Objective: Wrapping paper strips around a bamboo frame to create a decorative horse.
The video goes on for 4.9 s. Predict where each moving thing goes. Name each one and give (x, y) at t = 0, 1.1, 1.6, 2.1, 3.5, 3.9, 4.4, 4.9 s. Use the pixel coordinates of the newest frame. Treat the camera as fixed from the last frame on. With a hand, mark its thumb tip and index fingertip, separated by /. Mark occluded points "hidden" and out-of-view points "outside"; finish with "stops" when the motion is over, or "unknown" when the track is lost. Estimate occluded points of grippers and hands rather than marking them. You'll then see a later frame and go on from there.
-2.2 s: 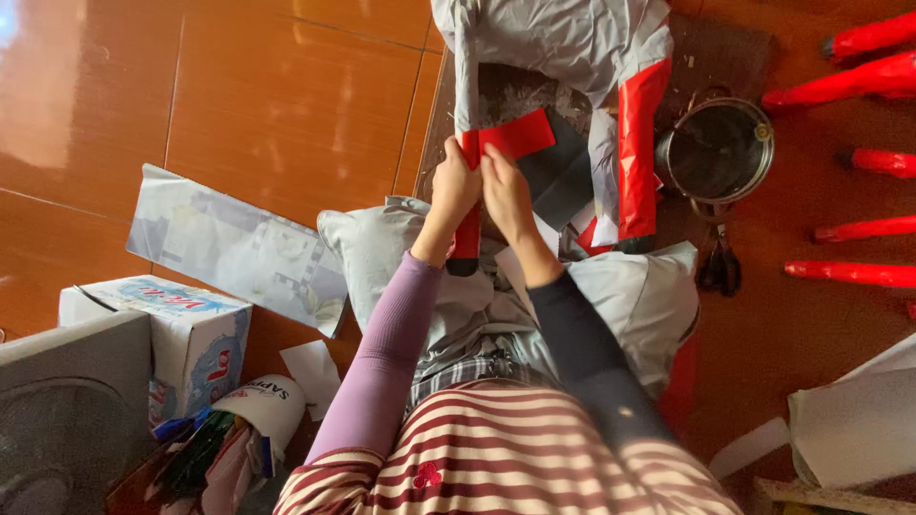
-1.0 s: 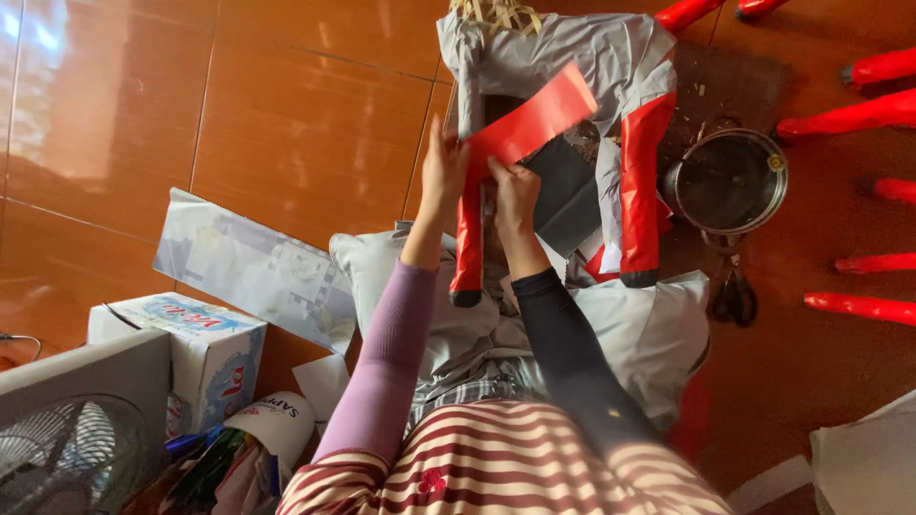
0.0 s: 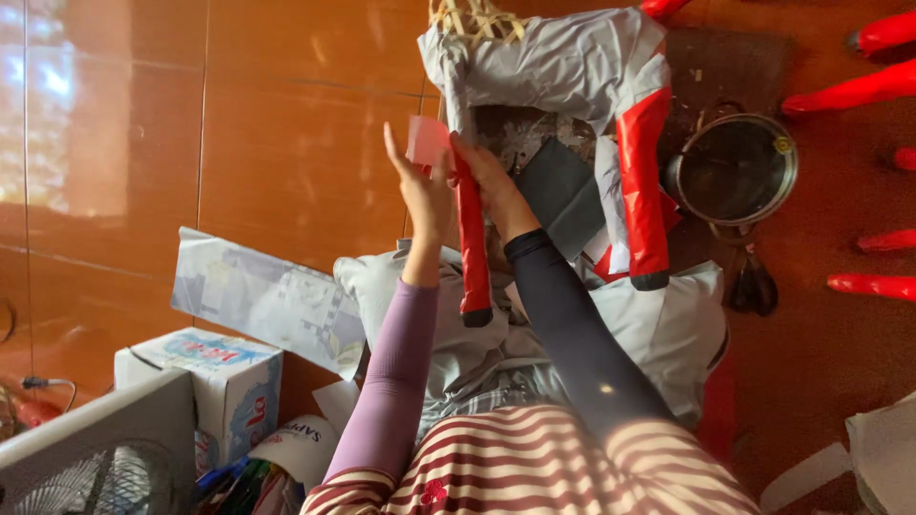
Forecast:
paper-covered bamboo horse frame: (544, 69) (537, 104) (527, 94) (518, 94) (510, 99) (526, 90) (522, 79) (517, 75)
red paper strip: (435, 146) (436, 150) (429, 143) (435, 148) (444, 151) (470, 155) (469, 145) (463, 147)
thin glue brush: (739, 200) (693, 203) (636, 226) (665, 147) (731, 221) stops
left hand: (444, 150)/(385, 123) (424, 146)/(436, 142) (422, 137)/(432, 129) (429, 150)/(434, 124) (440, 140)/(455, 131) (431, 136)/(459, 129) (433, 146)/(428, 130) (471, 160)/(443, 144)
right hand: (456, 135)/(446, 147) (686, 231)/(685, 217) (643, 250)/(648, 238) (670, 228)/(666, 217) (748, 242)/(753, 232) (474, 192)/(466, 204) (477, 154)/(472, 149) (493, 161)/(488, 166)

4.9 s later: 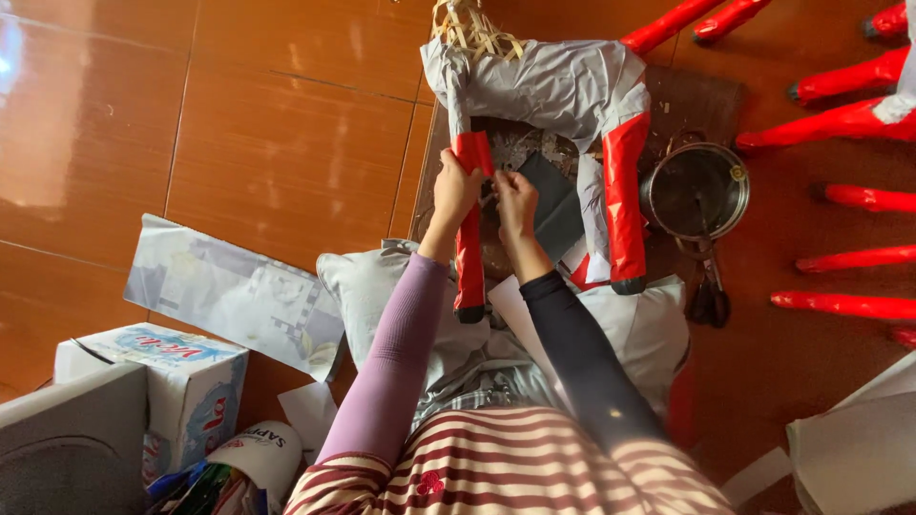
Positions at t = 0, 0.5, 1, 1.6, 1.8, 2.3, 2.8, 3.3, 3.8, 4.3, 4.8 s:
paper-covered bamboo horse frame: (535, 89) (535, 85) (542, 96) (556, 166) (537, 195) (514, 152) (511, 129) (424, 227) stops
red paper strip: (474, 153) (464, 155) (469, 158) (511, 164) (597, 189) (549, 211) (535, 199) hidden hidden hidden hidden
black paper square: (552, 203) (552, 203) (552, 203) (552, 203) (552, 203) (566, 244) (553, 239) (556, 331) (552, 336) (569, 324) (608, 330)
black paper square: hidden hidden hidden hidden hidden hidden hidden hidden (590, 379) (724, 436) (734, 461)
left hand: (477, 167)/(451, 149) (485, 189)/(435, 154) (459, 278)/(461, 253) (454, 278)/(471, 266) (390, 290)/(445, 253) (533, 267)/(526, 237) (496, 316)/(507, 309) (537, 335)/(538, 319) (541, 339)/(543, 341) (530, 332)/(531, 324) (554, 363)/(580, 345)
right hand: (499, 171)/(493, 175) (461, 131)/(454, 138) (494, 209)/(465, 215) (556, 297)/(538, 274) (658, 349)/(598, 313) (589, 282)/(587, 288) (597, 246)/(606, 247) (561, 320)/(569, 310) (579, 353)/(587, 345) (712, 465)/(733, 463) (676, 377)/(644, 357)

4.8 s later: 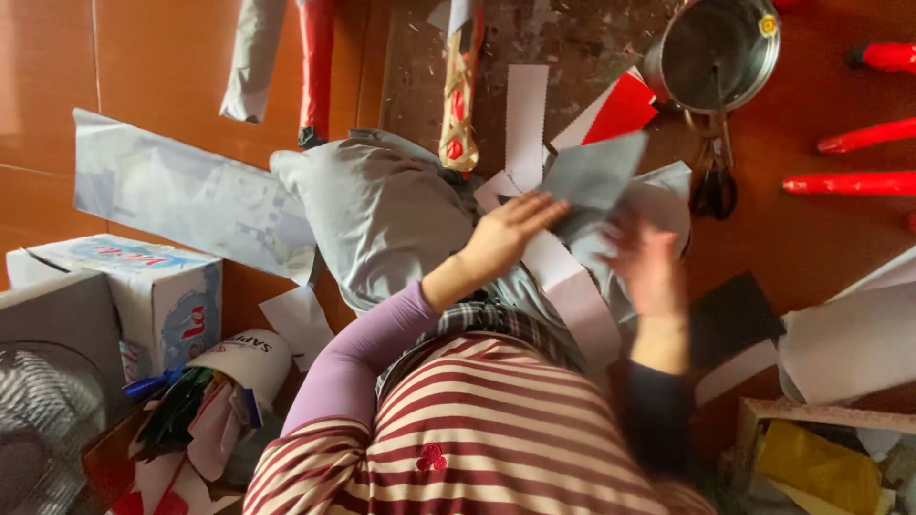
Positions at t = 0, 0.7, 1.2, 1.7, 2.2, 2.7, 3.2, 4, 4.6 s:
paper-covered bamboo horse frame: (336, 36) (336, 36) (336, 36) (336, 36) (336, 36) (336, 36) (336, 36) (336, 36) outside
black paper square: (590, 180) (472, 183) (444, 150) (432, 132) (462, 140) (483, 163) (480, 158) (470, 146) (432, 167)
left hand: (527, 222)/(555, 196) (438, 175)/(463, 178) (425, 150)/(459, 154) (458, 164)/(447, 139) (460, 128)/(452, 110) (488, 137)/(459, 91) (488, 147)/(472, 111) (486, 142)/(479, 118) (464, 157)/(469, 144)
right hand: (667, 231)/(634, 217) (502, 189)/(492, 156) (479, 224)/(478, 167) (474, 129)/(483, 126) (471, 127)/(483, 119) (474, 126)/(480, 132) (489, 208)/(491, 192) (485, 144)/(495, 139) (495, 185)/(498, 167)

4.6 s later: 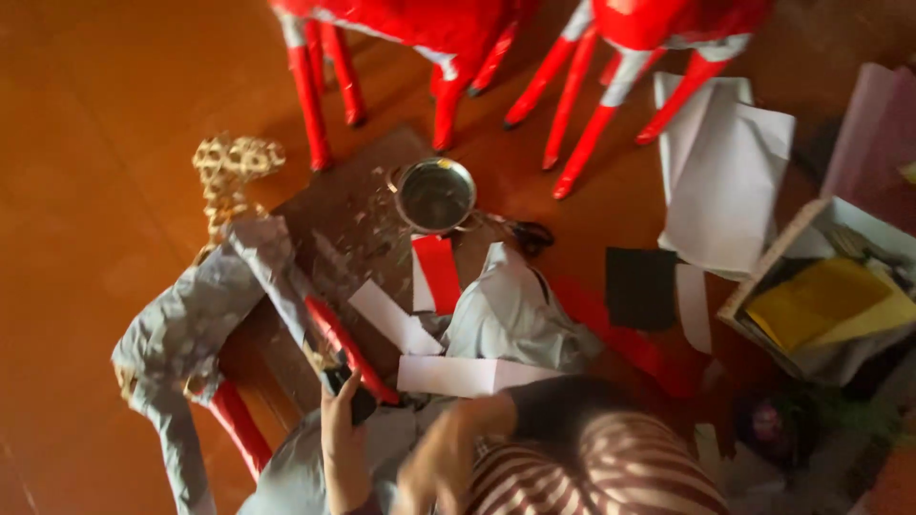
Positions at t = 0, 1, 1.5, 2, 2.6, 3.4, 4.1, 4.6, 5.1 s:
paper-covered bamboo horse frame: (203, 303) (207, 294) (195, 292) (193, 294) (185, 287) (196, 377) stops
long red paper strip: (587, 308) (587, 308) (443, 349) (524, 242) (513, 245) (427, 303) (409, 303) (383, 314) (387, 315)
left hand: (357, 369)/(356, 357) (355, 378)/(344, 364) (360, 375)/(348, 365) (363, 379)/(361, 372) (343, 362)/(343, 362) (289, 406)/(314, 382) (309, 379)/(310, 372) (326, 384)/(336, 382) (331, 378)/(313, 374)
right hand: (360, 376)/(353, 364) (439, 375)/(436, 344) (438, 344)/(433, 333) (437, 185)/(440, 182) (412, 233)/(403, 229) (345, 389)/(314, 378) (377, 345)/(375, 349) (371, 345)/(367, 334) (376, 346)/(373, 335)

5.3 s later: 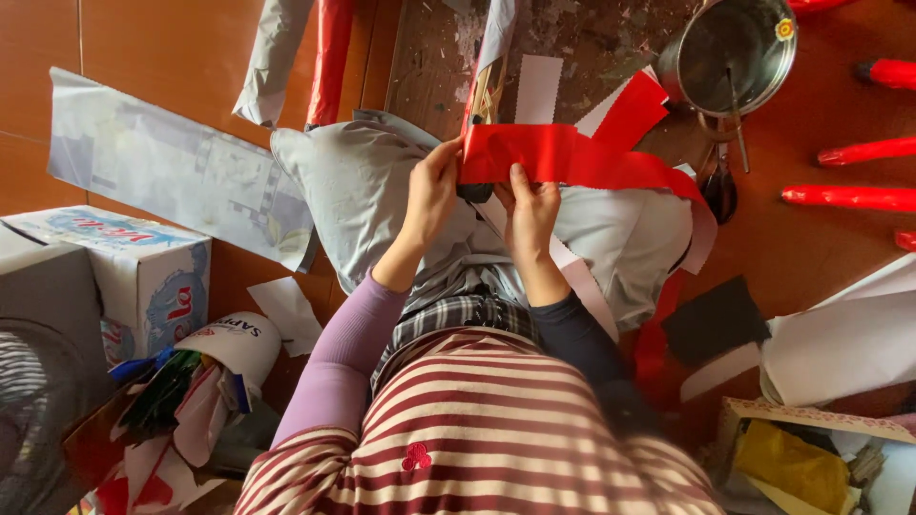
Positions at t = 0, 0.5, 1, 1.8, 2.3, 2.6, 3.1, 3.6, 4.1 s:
paper-covered bamboo horse frame: (358, 21) (358, 21) outside outside outside outside outside outside outside
black paper square: (475, 190) (482, 193) (489, 197) hidden hidden (494, 199) (491, 218) (482, 220) hidden
long red paper strip: (572, 157) (583, 168) (561, 138) (613, 71) (567, 111) (537, 112) (450, 45) (595, 115) (572, 92)
left hand: (458, 156)/(464, 136) (498, 170)/(471, 128) (488, 164)/(468, 119) (552, 143)/(558, 83) (511, 152)/(486, 121) (513, 157)/(480, 102) (474, 46)/outside (519, 125)/(507, 73) (507, 149)/(481, 117)
right hand: (518, 165)/(521, 151) (518, 169)/(500, 165) (490, 130)/(480, 115) (529, 134)/(535, 129) (525, 146)/(514, 164) (489, 114)/(484, 119) (493, 139)/(527, 99) (528, 132)/(519, 128) (495, 106)/(486, 124)

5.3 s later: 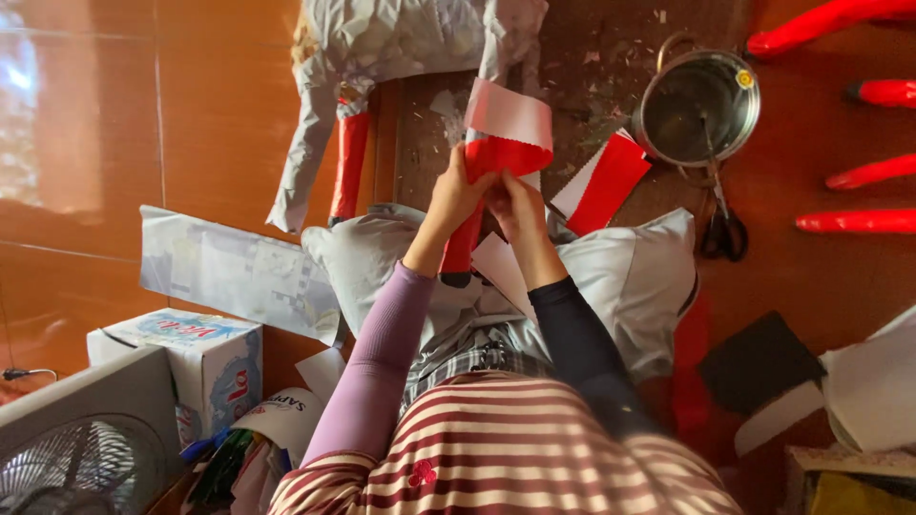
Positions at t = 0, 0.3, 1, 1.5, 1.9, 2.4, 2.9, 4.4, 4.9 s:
paper-covered bamboo horse frame: (408, 40) (410, 36) (411, 23) (408, 22) (411, 30) (417, 24) (403, 41) (408, 60) (401, 51)
thin glue brush: (714, 164) (714, 164) (714, 164) (714, 164) (714, 164) (714, 164) (714, 164) (507, 151) (706, 162)
black paper square: (455, 278) (460, 282) (463, 284) (455, 285) (456, 293) (460, 291) (459, 301) (470, 316) (465, 309)
long red paper strip: (508, 136) (512, 154) (480, 52) (527, 113) (518, 119) (449, 98) (478, 91) (480, 112) (492, 115)
left hand: (492, 173)/(466, 140) (487, 176)/(464, 144) (489, 89)/(465, 20) (496, 135)/(474, 103) (494, 148)/(473, 122) (495, 154)/(452, 90) (471, 105)/(461, 81) (471, 138)/(475, 95) (480, 111)/(493, 92)
right hand: (509, 169)/(498, 171) (468, 149)/(481, 159) (469, 148)/(495, 119) (509, 132)/(503, 139) (517, 137)/(518, 169) (486, 93)/(471, 99) (607, 149)/(610, 135) (537, 187)/(531, 170) (706, 204)/(693, 179)

